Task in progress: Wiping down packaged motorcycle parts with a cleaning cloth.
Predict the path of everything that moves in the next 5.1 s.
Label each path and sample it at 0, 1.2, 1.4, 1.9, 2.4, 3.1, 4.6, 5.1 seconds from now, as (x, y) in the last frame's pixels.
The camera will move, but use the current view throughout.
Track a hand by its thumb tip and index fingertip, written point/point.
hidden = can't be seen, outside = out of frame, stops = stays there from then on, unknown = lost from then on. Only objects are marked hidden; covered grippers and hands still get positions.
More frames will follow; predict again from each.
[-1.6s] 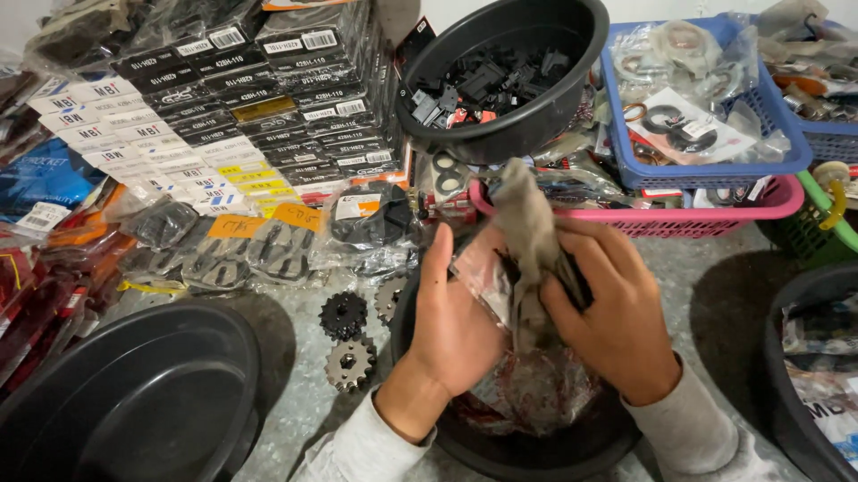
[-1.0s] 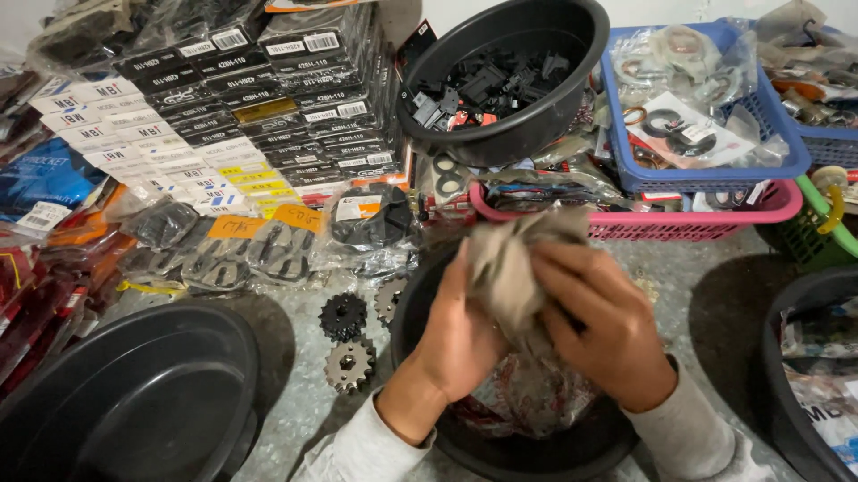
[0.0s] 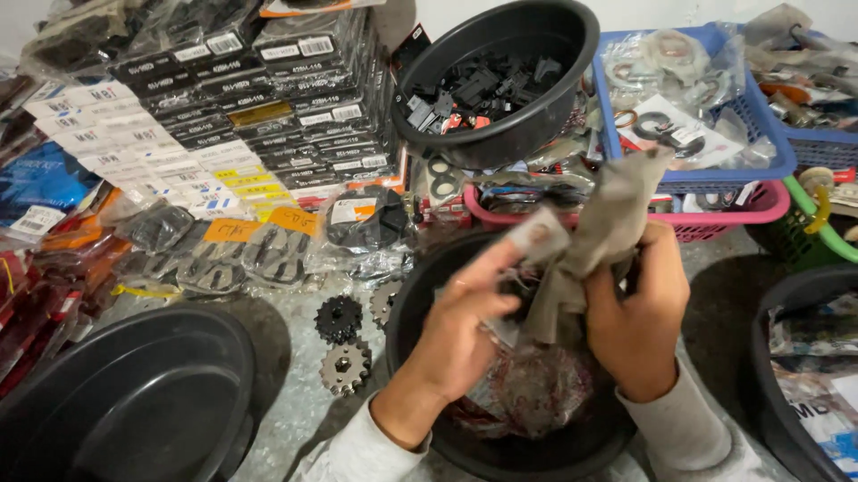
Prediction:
grey-beige cleaning cloth: (597, 241) (524, 276) (476, 288) (533, 264) (553, 240) (488, 291) (529, 266) (493, 308)
orange and white parts packet: (520, 268) (499, 245) (512, 241) (481, 253) (507, 281) (490, 239) (486, 263) (513, 247)
left hand: (511, 312)/(548, 227) (492, 260)/(517, 240) (465, 253)/(507, 251) (442, 233)/(513, 208) (486, 263)/(546, 253) (440, 226)/(503, 226) (459, 242)/(512, 227) (474, 252)/(520, 257)
right hand: (595, 269)/(612, 231) (536, 316)/(541, 270) (519, 349)/(490, 297) (542, 298)/(555, 270) (556, 276)/(571, 242) (516, 324)/(506, 292) (540, 300)/(547, 259) (517, 352)/(506, 316)

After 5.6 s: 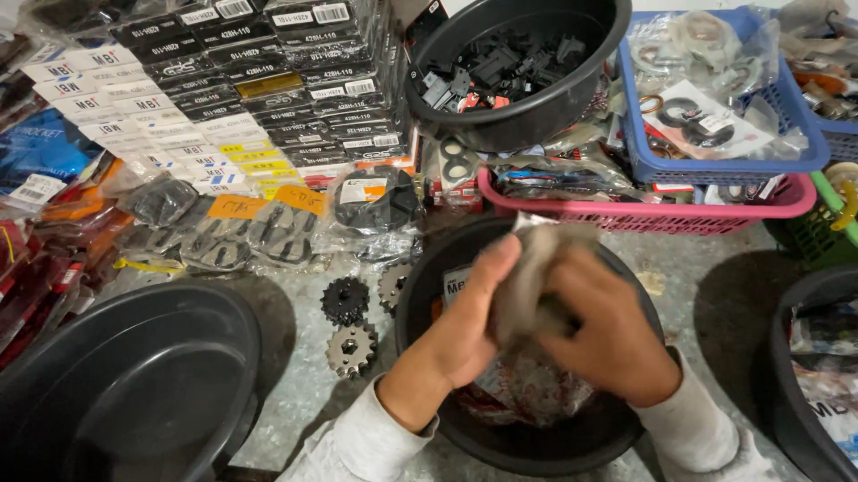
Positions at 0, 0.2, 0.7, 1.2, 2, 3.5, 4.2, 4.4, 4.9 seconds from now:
grey-beige cleaning cloth: (530, 288) (525, 289) (691, 209) (681, 208) (658, 213) (658, 226) (516, 258) (536, 267) (567, 271)
orange and white parts packet: (531, 230) (544, 228) (546, 271) (506, 328) stops
clear parts packet with red and white print: hidden hidden hidden hidden hidden (495, 246) (513, 266) (517, 272) (528, 284)
left hand: (508, 249)/(555, 252) (508, 245)/(549, 243) (519, 290)/(543, 246) (486, 277)/(503, 265) outside (462, 201)/(510, 187) (482, 214)/(537, 220) (500, 219)/(555, 221) (554, 242)/(592, 244)
right hand: (546, 329)/(542, 292) (544, 324)/(544, 297) (679, 235)/(703, 205) (663, 247)/(685, 218) (647, 261)/(681, 223) (670, 262)/(671, 204) (549, 314)/(532, 264) (557, 315)/(554, 273) (577, 294)/(589, 255)

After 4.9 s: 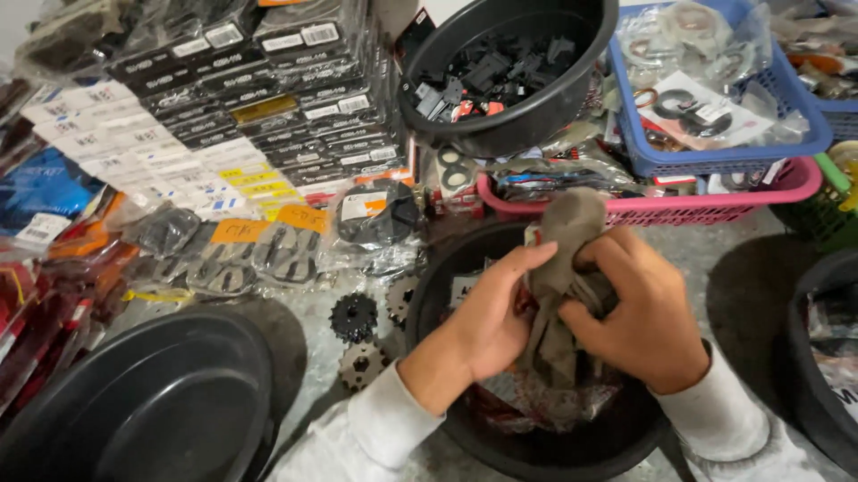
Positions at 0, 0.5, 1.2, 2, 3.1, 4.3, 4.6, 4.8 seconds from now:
grey-beige cleaning cloth: (563, 281) (511, 281) (518, 257) (550, 269) (514, 247) (534, 230) (587, 257) (605, 254)
clear parts packet with red and white print: (526, 297) (536, 233) (518, 242) (498, 251) (524, 201) (523, 304) (537, 280) (543, 266)
left hand: (547, 254)/(585, 254) (485, 229)/(528, 236) (500, 240)/(541, 250) (459, 221)/(532, 208) (456, 226)/(517, 214) (540, 273)/(573, 271) (530, 297)/(548, 280) (527, 280)/(542, 249)
right hand: (575, 303)/(583, 264) (540, 338)/(523, 295) (536, 329)/(524, 290) (555, 313)/(557, 280) (527, 323)/(505, 264) (551, 298)/(551, 211) (583, 259)/(591, 225) (607, 253)/(623, 223)

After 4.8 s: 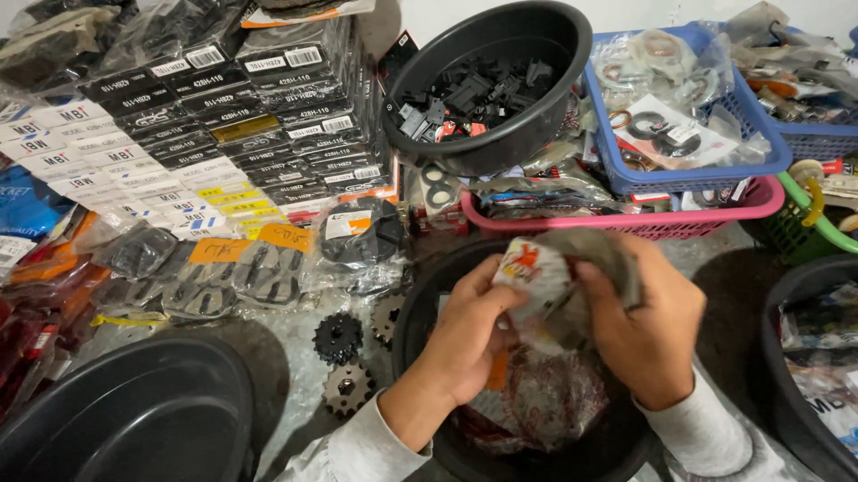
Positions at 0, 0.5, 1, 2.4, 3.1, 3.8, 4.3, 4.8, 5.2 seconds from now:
grey-beige cleaning cloth: (593, 272) (568, 272) (482, 291) (492, 292) (490, 279) (499, 297) (530, 285) (513, 272) (508, 280)
clear parts packet with red and white print: (532, 284) (521, 272) (534, 250) (534, 244) (526, 244) (532, 254) (490, 274) (460, 257) (499, 317)
left hand: (517, 298)/(531, 268) (510, 278)/(530, 261) (447, 246)/(506, 242) (467, 249)/(516, 235) (445, 242)/(498, 220) (477, 251)/(527, 246) (481, 255)/(537, 237) (431, 243)/(481, 217) (481, 253)/(524, 247)
right hand: (594, 271)/(608, 242) (578, 308)/(592, 276) (502, 355)/(496, 282) (515, 351)/(493, 273) (531, 359)/(504, 294) (522, 358)/(497, 282) (527, 317)/(543, 231) (538, 328)/(527, 270) (535, 334)/(517, 271)

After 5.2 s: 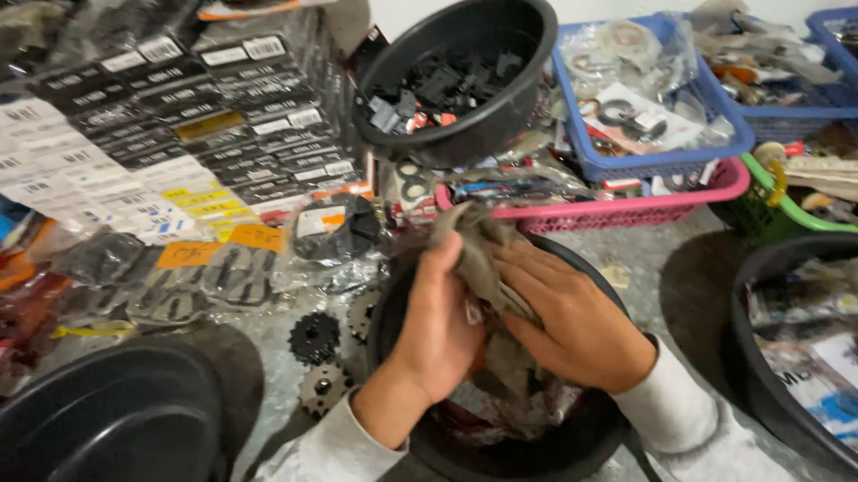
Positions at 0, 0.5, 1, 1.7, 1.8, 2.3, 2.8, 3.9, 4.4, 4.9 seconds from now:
grey-beige cleaning cloth: (483, 268) (645, 228) (662, 211) (531, 274) (542, 269) (581, 259) (586, 253) (614, 216) (526, 246) (522, 221)
clear parts packet with red and white print: (475, 305) (495, 270) (538, 388) (538, 388) (538, 388) (538, 388) (538, 388) (538, 388) hidden hidden
orange and white parts packet: hidden hidden hidden hidden hidden hidden outside (500, 251) (493, 310) (479, 280)
left hand: (453, 241)/(496, 233) (508, 281)/(520, 267) (552, 362)/(544, 302) (485, 331)/(460, 317) (493, 334)/(470, 314) outside outside (460, 232)/(489, 233) (477, 257)/(522, 244) (474, 232)/(515, 224)
right hand: (512, 320)/(491, 259) (669, 243)/(673, 193) (683, 223)/(698, 176) (556, 282)/(546, 234) (564, 282)/(550, 235) (596, 276)/(592, 225) (605, 279)/(594, 233) (653, 201)/(655, 151) (540, 319)/(522, 244) (515, 299)/(510, 228)

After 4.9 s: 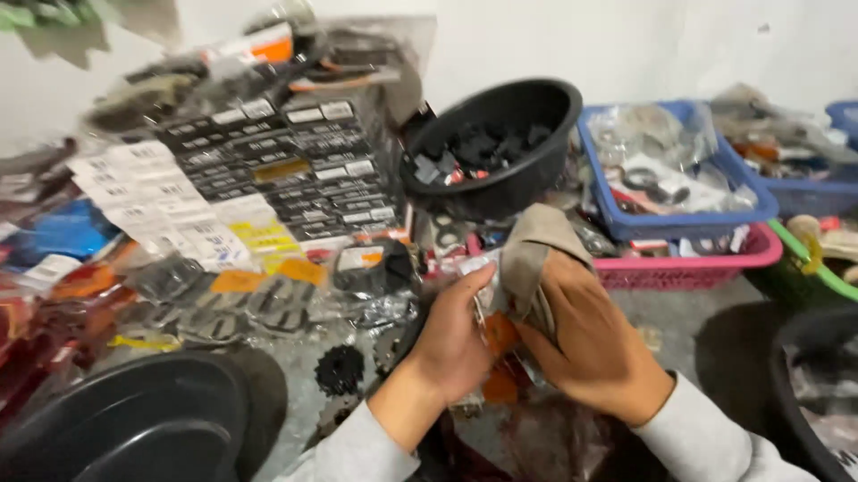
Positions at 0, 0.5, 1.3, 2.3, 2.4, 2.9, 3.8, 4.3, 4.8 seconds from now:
grey-beige cleaning cloth: (534, 268) (543, 318) (553, 328) (529, 329) (540, 321) (498, 303) (520, 341) (513, 326) (540, 337)
orange and white parts packet: (493, 319) (492, 332) (501, 328) (483, 292) (494, 315) (534, 303) (496, 292) (476, 286) (498, 321)
left hand: (492, 276)/(528, 272) (484, 285)/(533, 288) (492, 292)/(542, 293) (444, 272)/(498, 253) (470, 281)/(524, 262) (455, 276)/(516, 274) (480, 280)/(541, 281) (440, 272)/(497, 258) (478, 279)/(539, 271)
right hand: (525, 338)/(523, 272) (536, 371)/(539, 310) (553, 340)/(563, 290) (534, 360)/(536, 318) (528, 351)/(533, 276) (518, 409)/(511, 358) (518, 384)/(520, 324) (514, 386)/(518, 352) (527, 340)/(536, 305)

